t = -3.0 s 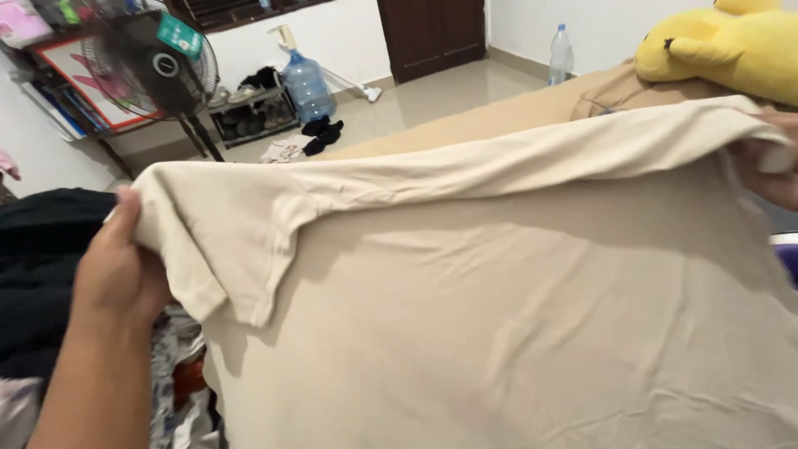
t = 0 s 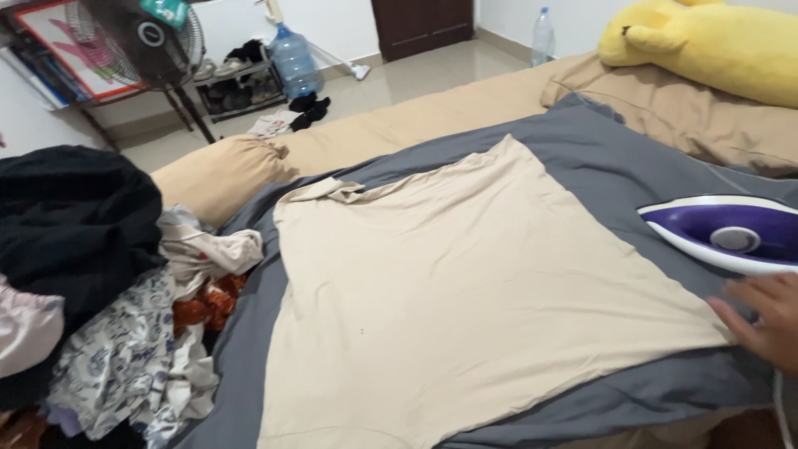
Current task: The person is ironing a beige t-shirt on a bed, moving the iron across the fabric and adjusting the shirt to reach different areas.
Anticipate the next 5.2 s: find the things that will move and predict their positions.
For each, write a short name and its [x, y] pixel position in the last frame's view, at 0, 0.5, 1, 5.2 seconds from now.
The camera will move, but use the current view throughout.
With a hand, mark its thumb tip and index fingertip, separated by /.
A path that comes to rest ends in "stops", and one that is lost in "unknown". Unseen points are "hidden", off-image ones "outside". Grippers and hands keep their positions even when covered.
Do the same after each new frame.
beige t-shirt: [455, 299] [455, 299] [471, 297] [446, 279]
purple and white iron: [736, 234] [746, 237] [720, 227] [594, 303]
right hand: [722, 309]/[728, 294] [723, 269]/[730, 256] [695, 54]/[688, 57] [563, 296]/[590, 268]

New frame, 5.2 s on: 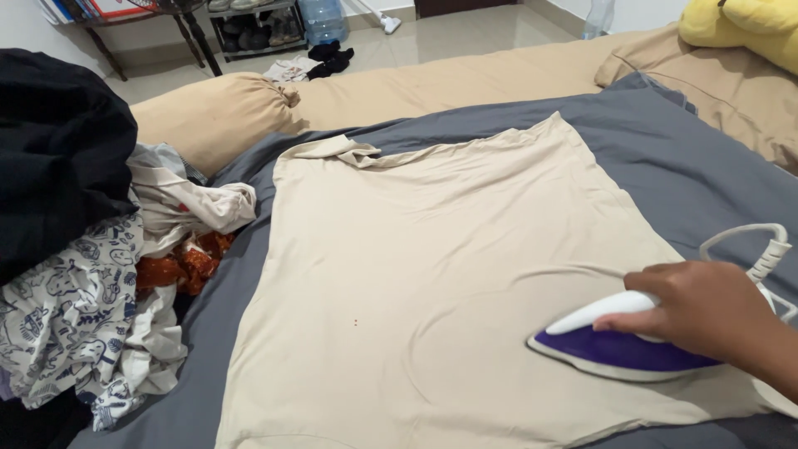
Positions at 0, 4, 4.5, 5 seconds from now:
purple and white iron: [630, 337] [689, 374] [759, 424] [554, 341]
right hand: [602, 332]/[639, 300] [684, 370]/[701, 340] [738, 402]/[777, 389] [511, 318]/[556, 304]

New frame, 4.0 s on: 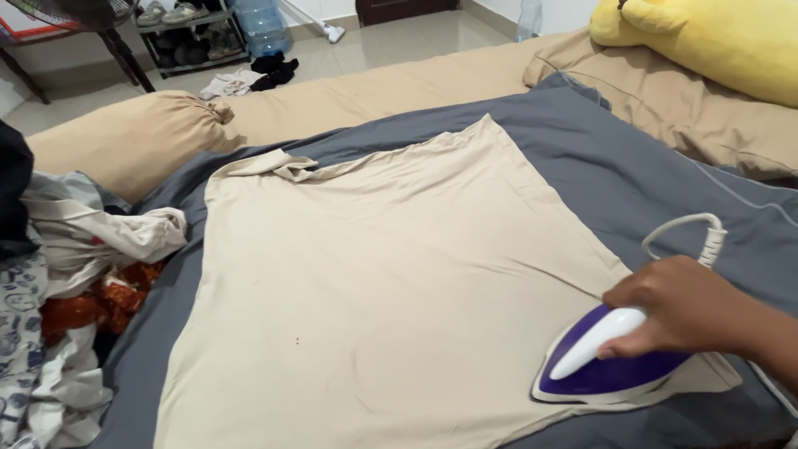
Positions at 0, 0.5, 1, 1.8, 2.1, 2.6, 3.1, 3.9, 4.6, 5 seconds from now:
beige t-shirt: [399, 293] [399, 293] [403, 296] [402, 290] [402, 287] [402, 290] [402, 295] [403, 290] [388, 266] [370, 272]
purple and white iron: [611, 355] [671, 395] [488, 338] [409, 362] [394, 392] [420, 398] [480, 409] [459, 381] [366, 349] [322, 366]
right hand: [606, 353]/[620, 322] [652, 377]/[684, 361] [445, 319]/[489, 300] [362, 353]/[409, 321] [359, 389]/[402, 348] [378, 394]/[424, 357] [443, 404]/[489, 370] [430, 379]/[471, 346] [316, 343]/[366, 315] [275, 370]/[324, 330]

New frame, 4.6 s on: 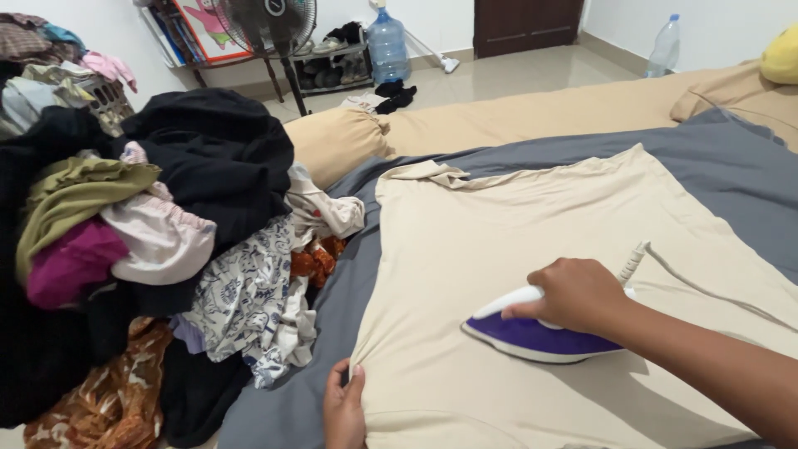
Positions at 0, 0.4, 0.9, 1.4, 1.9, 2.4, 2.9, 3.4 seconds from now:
beige t-shirt: [555, 262] [549, 263] [527, 271] [497, 260] [489, 256] [495, 253] [502, 251] [490, 249]
purple and white iron: [545, 327] [508, 334] [466, 342] [467, 346] [435, 338] [436, 346] [460, 351] [428, 326]
left hand: [358, 371]/[357, 362] [358, 370]/[359, 363] [333, 311]/[364, 332] [367, 297]/[373, 290] [363, 286]/[367, 285] [362, 282]/[368, 283] [379, 243]/[388, 249] [351, 232]/[354, 216]
right hand: [503, 314]/[542, 299] [471, 329]/[506, 306] [427, 336]/[467, 315] [445, 352]/[473, 323] [407, 338]/[441, 313] [409, 353]/[445, 326] [434, 372]/[470, 336] [398, 329]/[440, 308]

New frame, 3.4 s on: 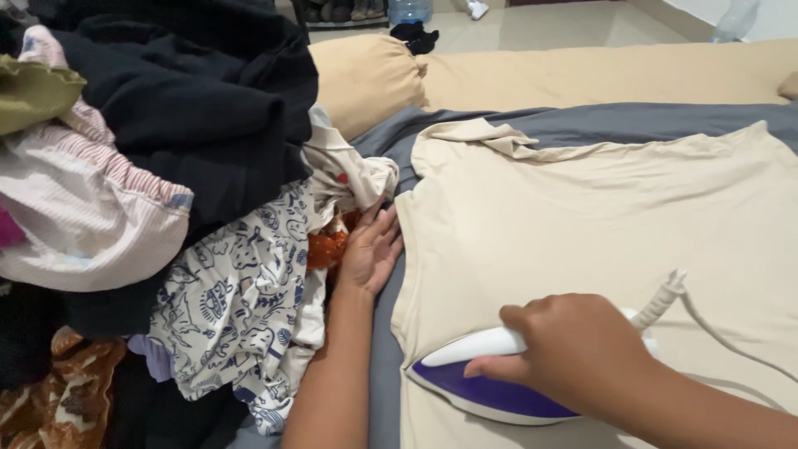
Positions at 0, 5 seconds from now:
beige t-shirt: [611, 268] [697, 344]
left hand: [385, 217]/[388, 193] outside
right hand: [470, 377]/[529, 348] outside

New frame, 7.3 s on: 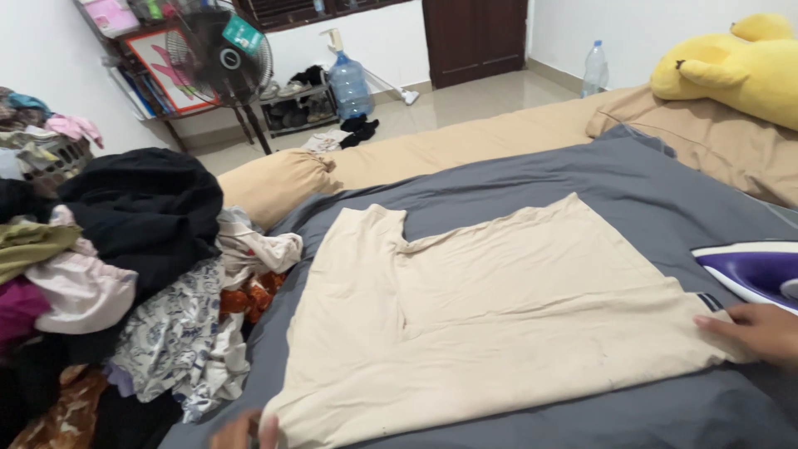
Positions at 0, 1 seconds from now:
left hand: [272, 406]/[256, 404] [491, 308]/[489, 306]
right hand: [697, 323]/[716, 335] [684, 291]/[656, 265]

